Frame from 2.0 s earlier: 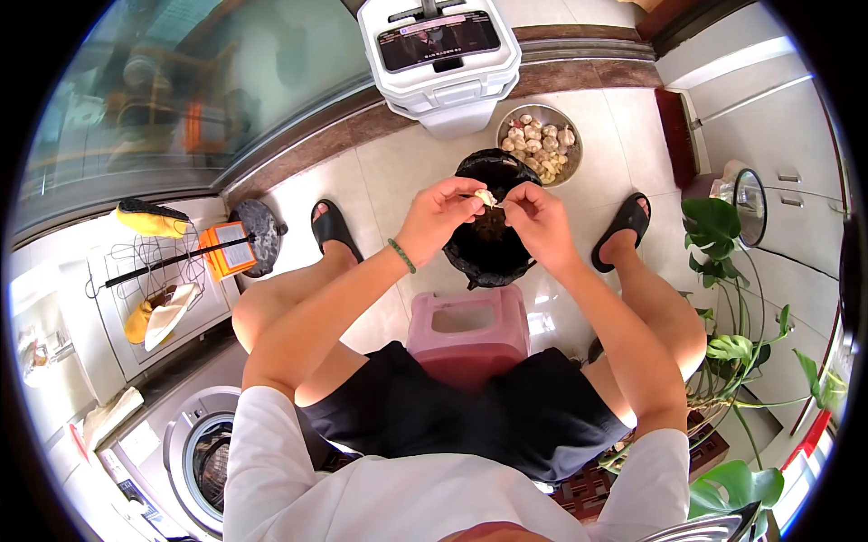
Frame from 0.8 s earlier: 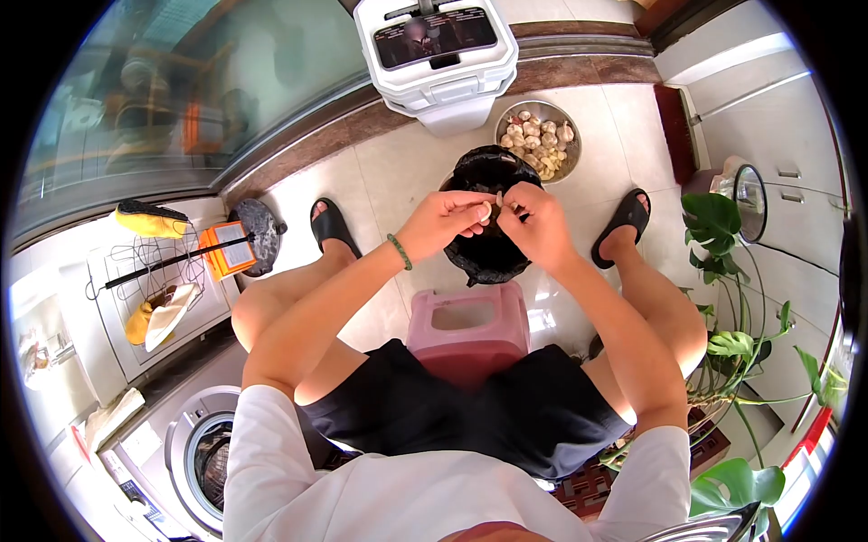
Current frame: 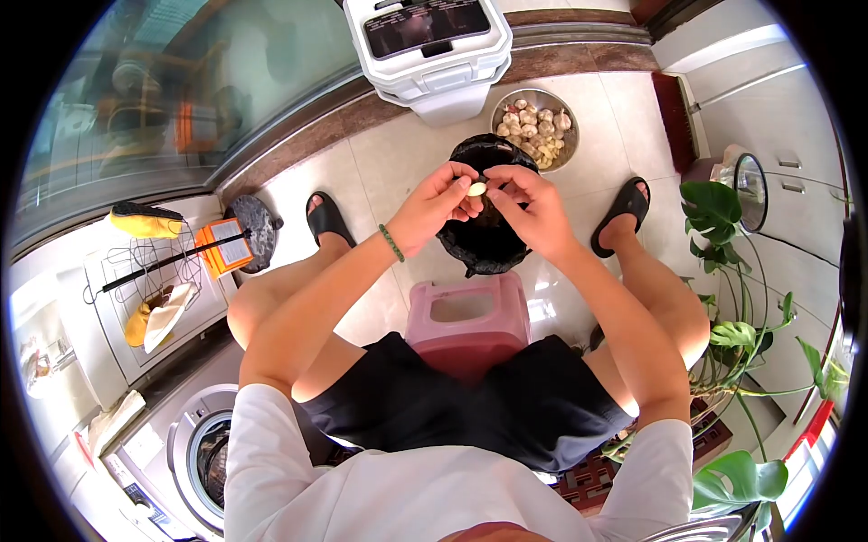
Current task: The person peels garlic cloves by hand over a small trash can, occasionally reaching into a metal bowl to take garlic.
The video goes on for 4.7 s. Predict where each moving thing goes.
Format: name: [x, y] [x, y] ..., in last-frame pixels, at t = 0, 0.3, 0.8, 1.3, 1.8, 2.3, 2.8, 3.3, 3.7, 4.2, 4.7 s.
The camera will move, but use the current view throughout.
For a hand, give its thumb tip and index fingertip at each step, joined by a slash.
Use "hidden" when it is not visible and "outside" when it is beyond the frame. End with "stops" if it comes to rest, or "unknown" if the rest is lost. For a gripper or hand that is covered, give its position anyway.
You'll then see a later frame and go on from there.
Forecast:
left hand: [467, 180]/[479, 182] [471, 183]/[482, 185] [472, 184]/[485, 183] [467, 191]/[474, 186] [467, 183]/[473, 180] [474, 198]/[477, 191] [457, 172]/[463, 190] [466, 182]/[477, 182] [474, 248]/[475, 233] [478, 254]/[483, 226] [492, 245]/[491, 218]
right hand: [496, 195]/[490, 182] [497, 194]/[490, 186] [490, 197]/[488, 194] [494, 201]/[488, 189] [494, 194]/[503, 169] [485, 209]/[482, 192] [492, 191]/[482, 188] [500, 185]/[487, 183] [609, 181]/[605, 180] [559, 165]/[560, 162] [541, 118]/[541, 112]

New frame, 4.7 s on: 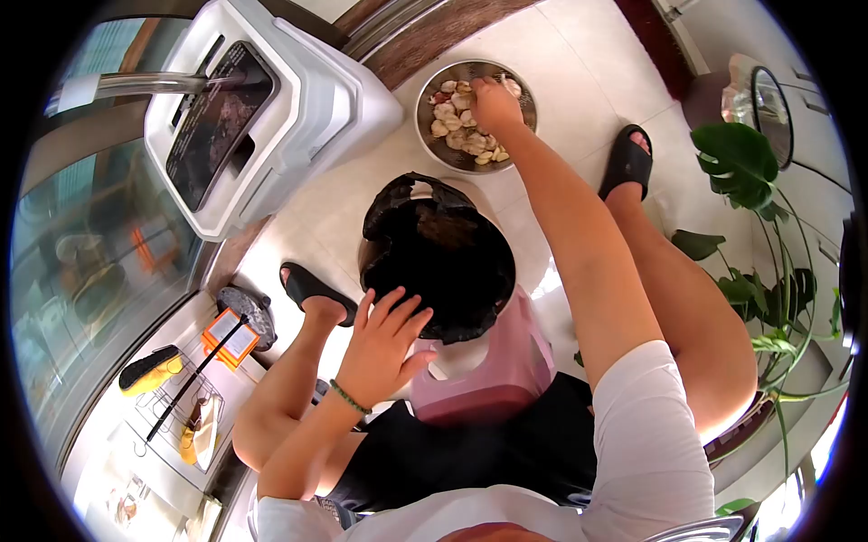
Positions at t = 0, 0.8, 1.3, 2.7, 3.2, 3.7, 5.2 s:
garlic clove: hidden hidden hidden [360, 375] [349, 332] [379, 326] [407, 321]
left hand: [434, 355]/[427, 312] [436, 405]/[434, 353] [437, 404]/[433, 353] [354, 394]/[347, 362] [348, 350]/[360, 329] [371, 332]/[386, 315] [393, 323]/[414, 308]
right hand: [476, 99]/[474, 89] [464, 76]/[470, 77] [442, 113]/[446, 108] [363, 374]/[368, 360] [356, 340]/[353, 328] [388, 339]/[395, 327] [416, 324]/[430, 324]

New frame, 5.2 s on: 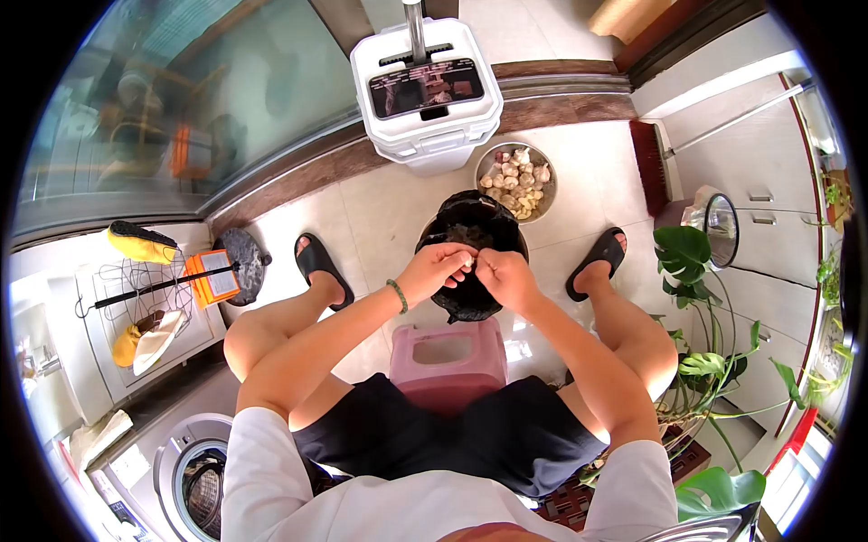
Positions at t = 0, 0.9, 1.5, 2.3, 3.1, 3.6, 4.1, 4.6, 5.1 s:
garlic clove: [472, 262] [466, 245] [468, 246] [462, 251] [463, 262] [463, 250] [462, 248] [462, 253] [468, 252]
left hand: [466, 256]/[477, 257] [462, 247]/[467, 242] [468, 252]/[473, 241] [459, 252]/[467, 248] [458, 258]/[468, 260] [458, 240]/[469, 244] [460, 242]/[467, 247] [455, 240]/[461, 241] [464, 244]/[468, 244]
right hand: [479, 264]/[485, 270] [476, 256]/[475, 248] [477, 251]/[480, 230] [469, 258]/[465, 232] [470, 262]/[454, 242] [475, 250]/[469, 228] [465, 253]/[468, 241] [467, 249]/[468, 246] [472, 248]/[471, 244]

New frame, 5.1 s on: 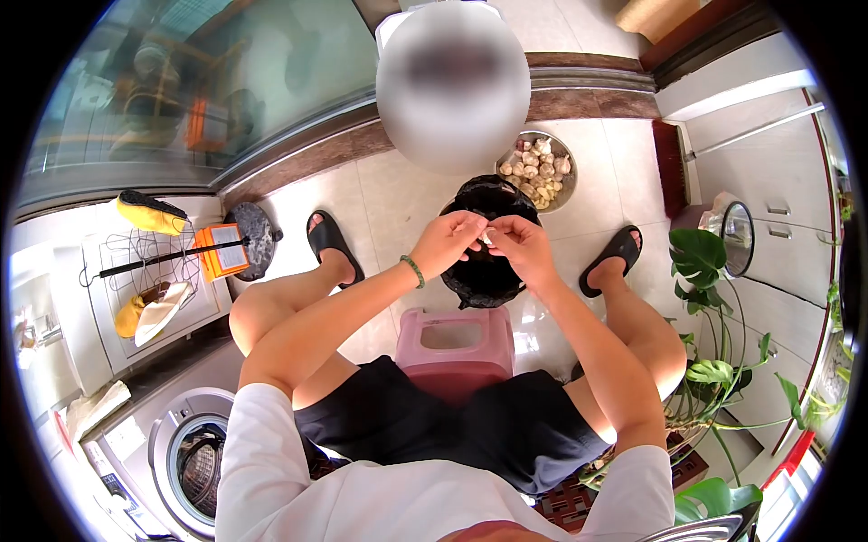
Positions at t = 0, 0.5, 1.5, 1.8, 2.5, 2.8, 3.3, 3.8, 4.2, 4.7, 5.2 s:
right hand: [491, 232]/[489, 227] [497, 213]/[493, 232] [495, 209]/[483, 225] [501, 206]/[491, 224] [487, 232]/[488, 229] [489, 233]/[493, 236] [497, 228]/[497, 231] [505, 221]/[507, 228] [504, 225]/[505, 227] [492, 231]/[490, 217] [494, 230]/[500, 235]

